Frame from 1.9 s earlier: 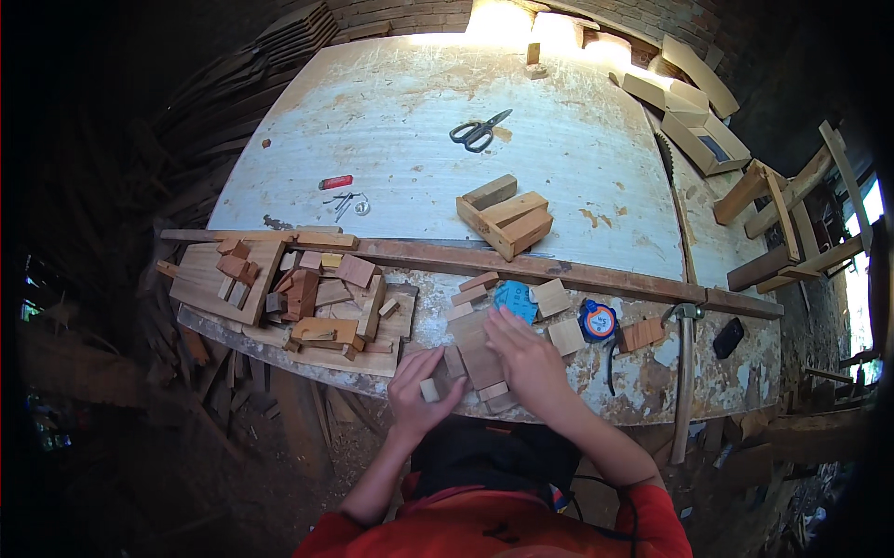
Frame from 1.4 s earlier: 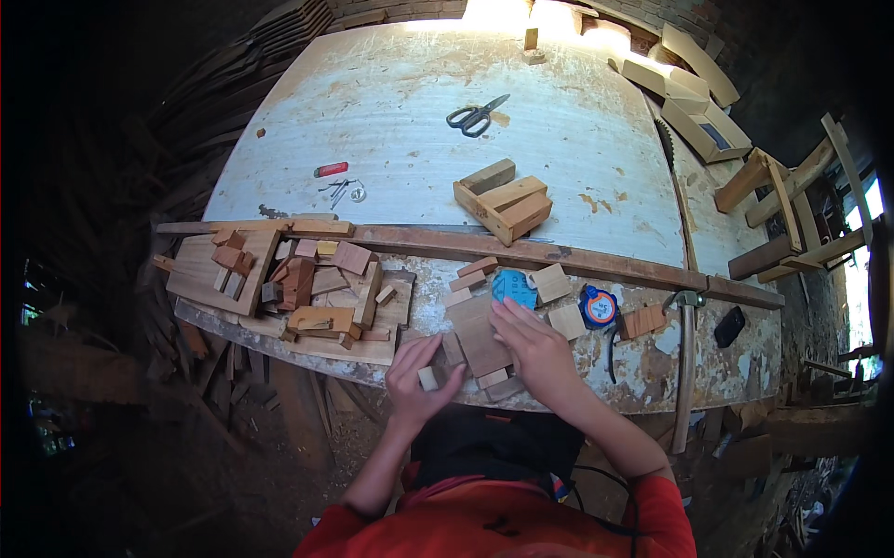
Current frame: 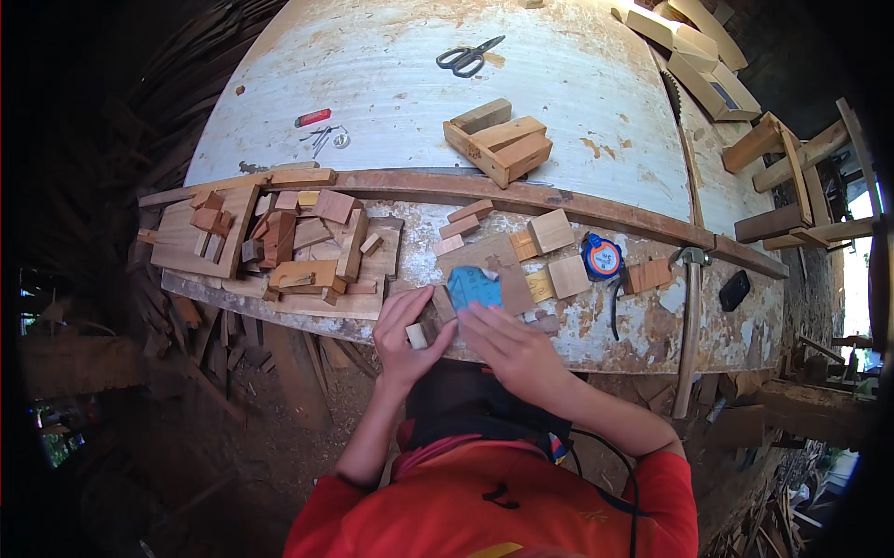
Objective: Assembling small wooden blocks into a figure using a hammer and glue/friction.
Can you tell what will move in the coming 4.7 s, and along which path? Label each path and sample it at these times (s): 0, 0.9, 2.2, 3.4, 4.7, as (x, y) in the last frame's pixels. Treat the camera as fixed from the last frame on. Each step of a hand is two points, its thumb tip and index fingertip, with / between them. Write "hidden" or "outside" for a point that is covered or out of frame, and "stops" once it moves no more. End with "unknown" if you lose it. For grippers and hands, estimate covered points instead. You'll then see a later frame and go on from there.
wooden block figure: (494, 272) (487, 280) (485, 292) (532, 263) (509, 257)
blue sandpaper piece: (474, 289) (638, 247) (646, 251) stops
left hand: (451, 320)/(431, 287) (448, 319)/(422, 284) (441, 305)/(428, 263) (503, 259)/(567, 136) (501, 285)/(484, 154)
right hand: (489, 338)/(478, 317) (618, 303)/(632, 267) (498, 333)/(499, 235) (540, 255)/(533, 215) (529, 246)/(529, 213)

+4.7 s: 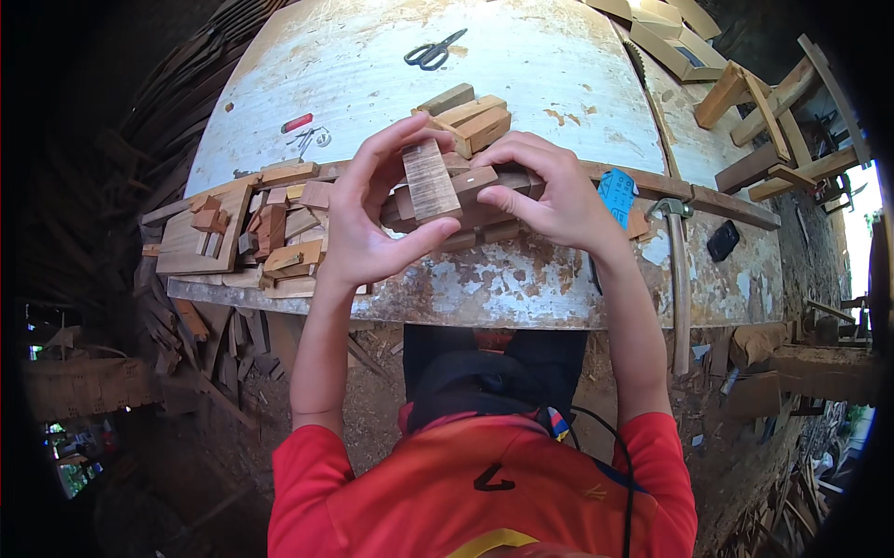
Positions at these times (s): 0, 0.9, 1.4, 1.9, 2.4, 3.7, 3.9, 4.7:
wooden block figure: (464, 204) (470, 201) (475, 201) (474, 203) (474, 201) (475, 205) (475, 201) (480, 192)
claw hammer with wooden handle: (680, 276) (680, 276) (680, 275) (695, 268) (635, 261) (550, 277) (576, 265) (597, 268)
left hand: (456, 226)/(423, 113) (460, 210)/(440, 159) (470, 215)/(420, 141) (442, 218)/(427, 190) (446, 214)/(427, 194) (451, 209)/(436, 186) stops
right hand: (485, 196)/(482, 167) (484, 201)/(484, 162) (677, 289)/(699, 296) (685, 298)/(690, 302) (645, 344)/(613, 290) (572, 359)/(546, 305) (594, 384)/(561, 306) (622, 388)/(581, 301)

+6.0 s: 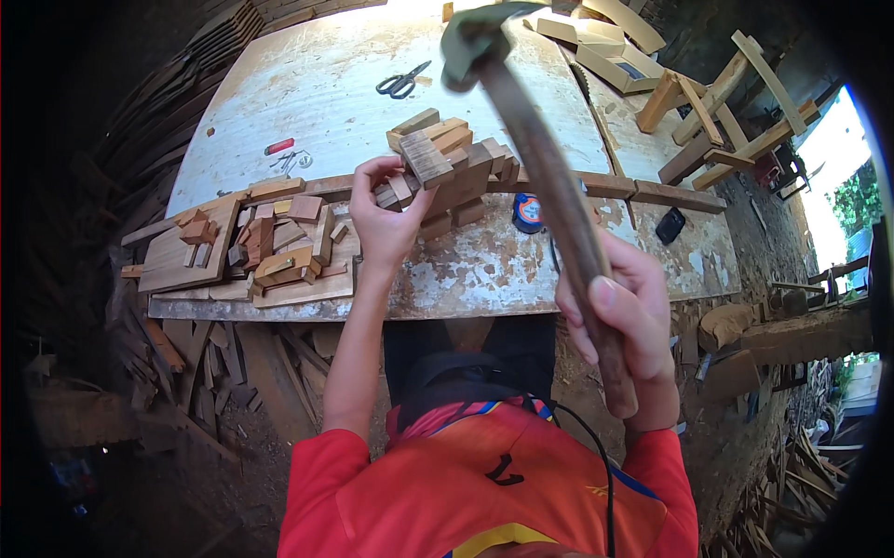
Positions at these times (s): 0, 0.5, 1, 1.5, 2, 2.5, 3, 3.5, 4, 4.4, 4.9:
claw hammer with wooden handle: (562, 202) (589, 180) (542, 222) (542, 229) (558, 211) (554, 201) (539, 222) (588, 200) (546, 228) (546, 223) (585, 207)
left hand: (433, 185)/(402, 157) (440, 188)/(422, 169) (439, 186)/(421, 168) (439, 184)/(421, 169) (433, 184)/(417, 168) (440, 184)/(423, 167) (444, 184)/(429, 168) stops
right hand: (579, 274)/(538, 224) (604, 264)/(558, 201) (565, 260)/(531, 225) (564, 256)/(530, 231) (602, 261)/(540, 234) (580, 249)/(528, 222) (571, 242)/(527, 225) (605, 267)/(553, 228) (578, 266)/(543, 235) (580, 254)/(542, 230) (613, 286)/(557, 242)

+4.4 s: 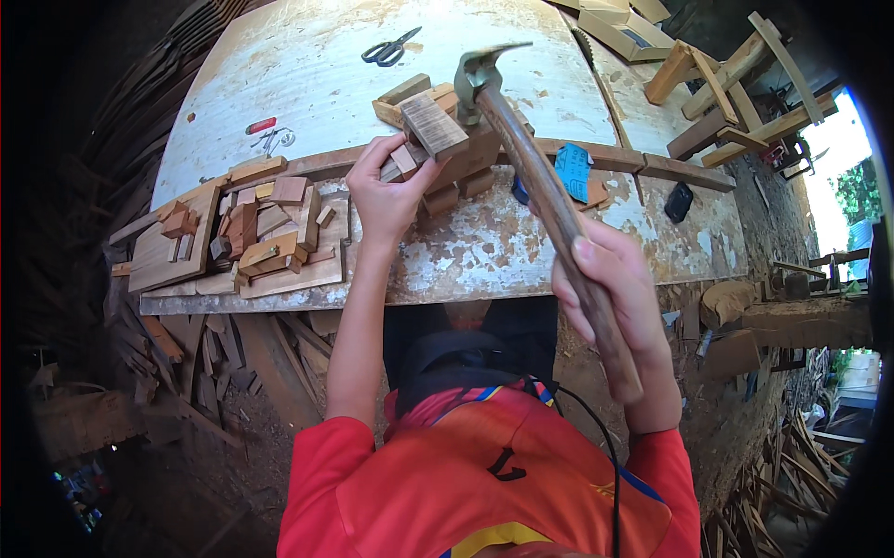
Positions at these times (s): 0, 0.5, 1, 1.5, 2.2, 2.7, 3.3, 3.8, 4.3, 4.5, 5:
claw hammer with wooden handle: (553, 206) (602, 191) (553, 210) (601, 227) (563, 251) (553, 256) (558, 252) (559, 253) (559, 254) (560, 253) (572, 255)
left hand: (436, 156)/(415, 139) (436, 152)/(416, 133) (440, 155)/(420, 135) (470, 148)/(422, 84) (447, 155)/(425, 93) (449, 156)/(423, 92) (453, 156)/(426, 126) (462, 150)/(421, 123) (452, 149)/(419, 127) (453, 147)/(421, 126) (443, 151)/(425, 131)
right hand: (595, 248)/(548, 212) (635, 291)/(566, 228) (580, 253)/(543, 214) (608, 280)/(575, 228) (559, 278)/(556, 247) (543, 283)/(549, 251) (545, 273)/(552, 252) (546, 272)/(552, 252) (545, 273)/(552, 253) (546, 272)/(552, 252) (559, 271)/(554, 250)

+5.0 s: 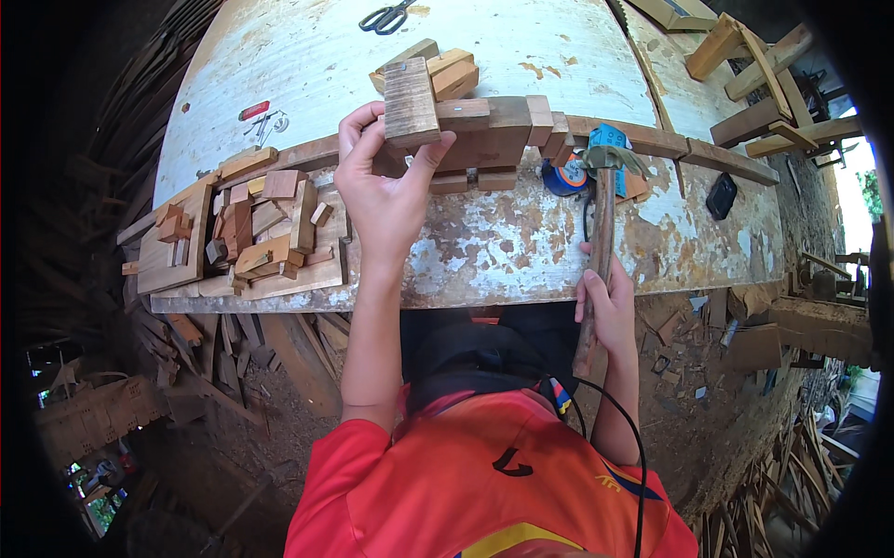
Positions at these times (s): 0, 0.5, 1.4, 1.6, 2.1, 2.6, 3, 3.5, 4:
claw hammer with wooden handle: (601, 254) (615, 253) (618, 227) (713, 198) (593, 243) (657, 197) (735, 205) (662, 260) (654, 269)
left hand: (447, 140)/(423, 116) (448, 139)/(423, 119) (463, 138)/(426, 108) (458, 139)/(427, 107) (458, 137)/(429, 106) (462, 141)/(426, 107) (457, 134)/(427, 104) (441, 136)/(386, 89) (445, 161)/(427, 130)
right hand: (585, 273)/(580, 247) (609, 250)/(594, 228) (608, 257)/(594, 132) (669, 275)/(691, 87) (576, 285)/(580, 135) (632, 289)/(639, 102) (675, 306)/(698, 106) (644, 296)/(664, 200) (645, 288)/(666, 230)

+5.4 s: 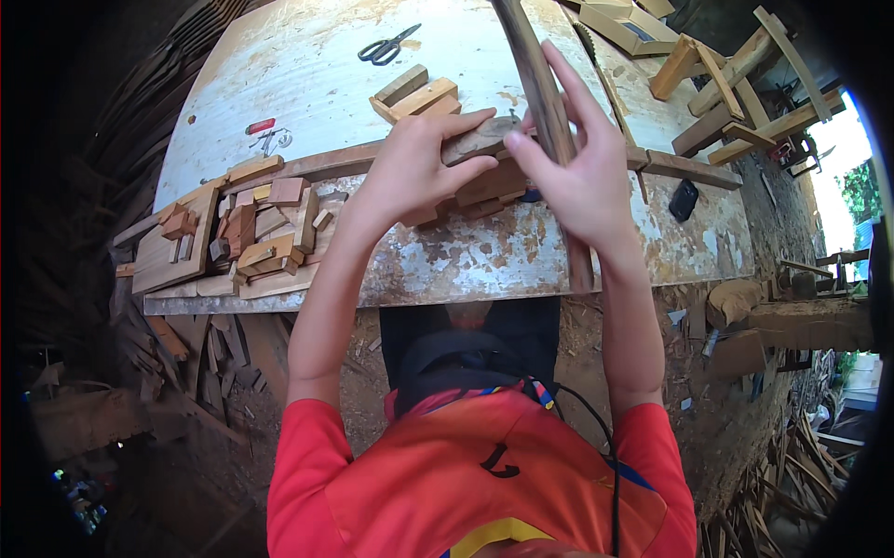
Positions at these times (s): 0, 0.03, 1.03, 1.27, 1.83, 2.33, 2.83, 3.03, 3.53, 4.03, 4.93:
wooden block figure: (482, 170) (484, 173) (510, 182) (510, 179) (516, 182) (511, 180) (511, 183) (511, 183) (514, 185) (504, 179) (472, 174)
claw hammer with wooden handle: (549, 112) (545, 103) (573, 133) (639, 125) (761, 241) (753, 230) (645, 231) (738, 219) (749, 233) (681, 246) (651, 243)
left hand: (483, 166)/(483, 119) (483, 169)/(484, 121) (455, 174)/(429, 144) (462, 176)/(430, 151) (467, 181)/(430, 161) (456, 183)/(422, 162) (465, 192)/(423, 168) (467, 196)/(424, 170) (469, 199)/(425, 171) (448, 190)/(412, 170) (372, 200)/(410, 180)
right hand: (515, 149)/(536, 66) (514, 141)/(534, 62) (553, 151)/(565, 89) (626, 153)/(644, 89) (753, 297)/(727, 214) (741, 262)/(716, 197) (671, 255)/(651, 191) (749, 275)/(708, 191) (741, 276)/(714, 197) (670, 240)/(689, 212) (530, 216)/(545, 173)

